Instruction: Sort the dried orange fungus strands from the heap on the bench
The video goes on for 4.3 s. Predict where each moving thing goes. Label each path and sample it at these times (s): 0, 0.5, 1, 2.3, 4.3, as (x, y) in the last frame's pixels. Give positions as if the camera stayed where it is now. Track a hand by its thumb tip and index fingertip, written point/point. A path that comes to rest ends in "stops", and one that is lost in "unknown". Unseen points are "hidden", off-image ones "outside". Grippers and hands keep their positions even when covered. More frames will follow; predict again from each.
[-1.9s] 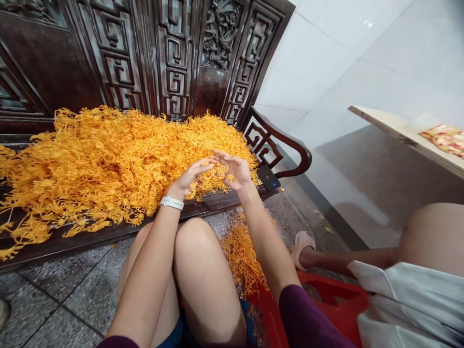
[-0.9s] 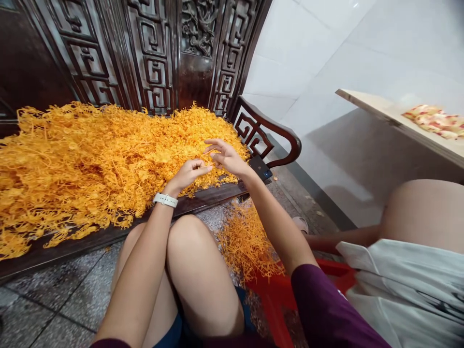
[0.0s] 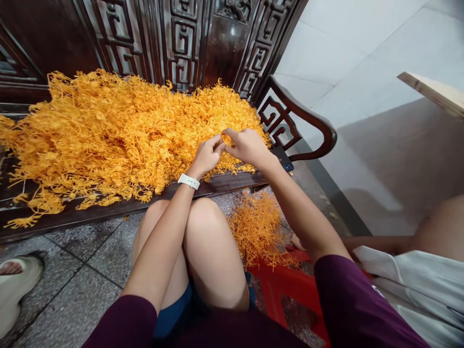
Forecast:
branched orange fungus strand: (223, 143) (218, 146) (236, 137) (240, 132) (194, 124)
left hand: (225, 145)/(220, 151) (217, 147)/(220, 151) (228, 140)/(225, 147) (249, 108)/(249, 106) (199, 97)/(199, 100)
right hand: (226, 146)/(223, 137) (220, 159)/(215, 138) (243, 130)/(248, 118) (263, 133)/(265, 127) (255, 92)/(247, 98)

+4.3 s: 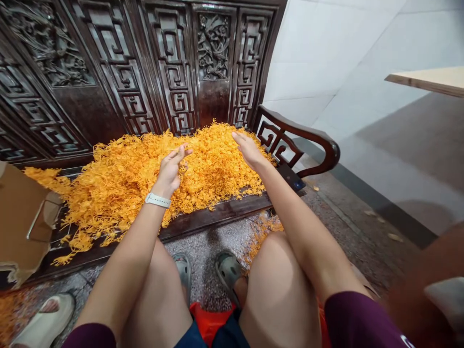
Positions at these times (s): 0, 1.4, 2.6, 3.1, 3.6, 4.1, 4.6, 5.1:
branched orange fungus strand: (184, 162) (182, 151) (180, 155) (183, 150) (205, 154) (197, 155) (184, 153) (212, 148)
left hand: (185, 143)/(187, 144) (183, 137)/(185, 143) (177, 145)/(177, 143) (179, 139)/(181, 135) (202, 146)/(206, 142) (197, 144)/(199, 141) (179, 141)/(181, 136) (213, 146)/(210, 141)
right hand: (232, 129)/(230, 133) (214, 136)/(210, 138) (181, 208)/(174, 203) (217, 149)/(217, 149) (200, 159)/(203, 155) (199, 176)/(196, 177) (216, 134)/(209, 146) (223, 137)/(225, 156)

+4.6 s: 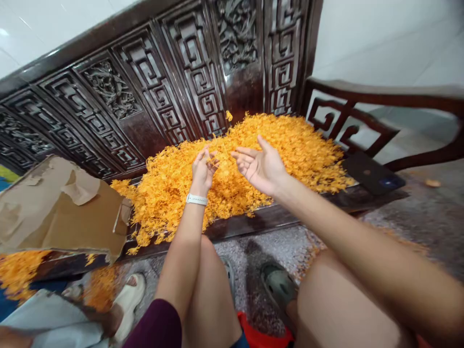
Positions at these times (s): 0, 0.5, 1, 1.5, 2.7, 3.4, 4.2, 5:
branched orange fungus strand: (214, 160) (242, 152) (230, 170) (208, 174) (218, 170) (252, 172) (220, 169) (244, 170)
left hand: (207, 149)/(209, 144) (242, 149)/(239, 144) (225, 158)/(226, 158) (205, 162)/(207, 160) (218, 154)/(219, 153) (248, 152)/(250, 150) (217, 153)/(219, 151) (240, 152)/(247, 154)
right hand: (243, 136)/(237, 151) (253, 138)/(259, 158) (239, 196)/(243, 214) (246, 178)/(235, 192) outside/(218, 324) (267, 191)/(271, 192) (253, 254)/(238, 257) (249, 177)/(258, 181)

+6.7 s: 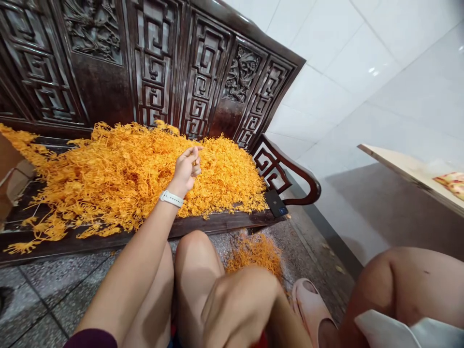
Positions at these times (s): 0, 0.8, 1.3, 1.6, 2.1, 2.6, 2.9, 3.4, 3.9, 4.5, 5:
branched orange fungus strand: (198, 159) (217, 191) (195, 156) (212, 169) (215, 164) hidden hidden hidden hidden hidden hidden
orange fungus sprig with tufted tips: hidden hidden hidden hidden hidden (272, 190) (287, 203) (279, 195) (264, 205) (211, 166) (221, 170)
left hand: (199, 145)/(202, 148) (223, 159)/(224, 161) (190, 146)/(193, 147) (211, 154)/(212, 158) (216, 153)/(217, 158) (242, 180)/(230, 193) (258, 201)/(241, 210) (254, 197)/(238, 204) (260, 195)/(252, 201) (212, 157)/(210, 161) (223, 166)/(216, 176)
right hand: outside/(228, 347) (208, 227)/(220, 240) (241, 191)/(235, 196) (221, 199)/(219, 198) (213, 311)/(206, 295) (268, 205)/(258, 203) (280, 191)/(267, 191) (271, 203)/(270, 195) (264, 206)/(267, 199) (268, 237)/(252, 236) (232, 177)/(231, 174)

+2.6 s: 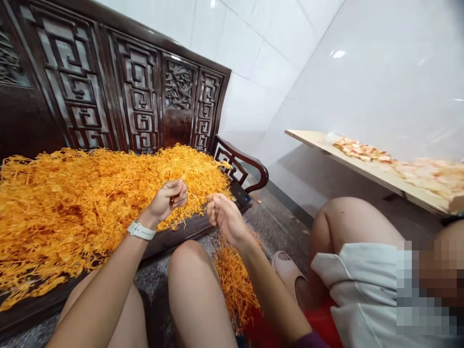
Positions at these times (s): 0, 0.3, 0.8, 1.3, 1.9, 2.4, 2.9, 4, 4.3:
orange fungus sprig with tufted tips: (216, 184) (234, 192) (229, 186) (219, 199) (163, 175) (172, 177) (172, 185) (157, 175) (167, 181)
left hand: (187, 182)/(180, 197) (207, 197)/(197, 210) (208, 194)/(197, 204) (212, 191)/(208, 198) (162, 167)/(161, 171) (173, 172)/(169, 184) (174, 175)/(173, 184) (148, 159)/(156, 169) (159, 161)/(163, 171)
right hand: (214, 198)/(208, 198) (225, 183)/(217, 186) (223, 195)/(221, 189) (220, 200)/(222, 193) (206, 226)/(195, 230) (182, 181)/(182, 179) (171, 200)/(175, 208) (192, 177)/(198, 167) (178, 187)/(178, 189)

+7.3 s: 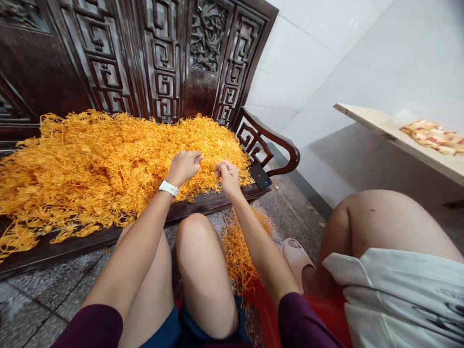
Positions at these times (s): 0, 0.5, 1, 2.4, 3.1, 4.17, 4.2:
orange fungus sprig with tufted tips: (205, 159) (194, 152) (220, 164) (193, 149) (194, 152) (152, 115) (151, 118)
left hand: (201, 156)/(199, 162) (193, 151)/(192, 157) (212, 167)/(214, 169) (189, 149)/(189, 157) (189, 152)/(190, 159) (167, 125)/(177, 135) (168, 125)/(177, 135)
right hand: (218, 163)/(218, 172) (224, 162)/(202, 168) (223, 166)/(230, 154) (239, 134)/(233, 132) (223, 140)/(227, 138) (219, 142)/(214, 154) (217, 147)/(213, 156)

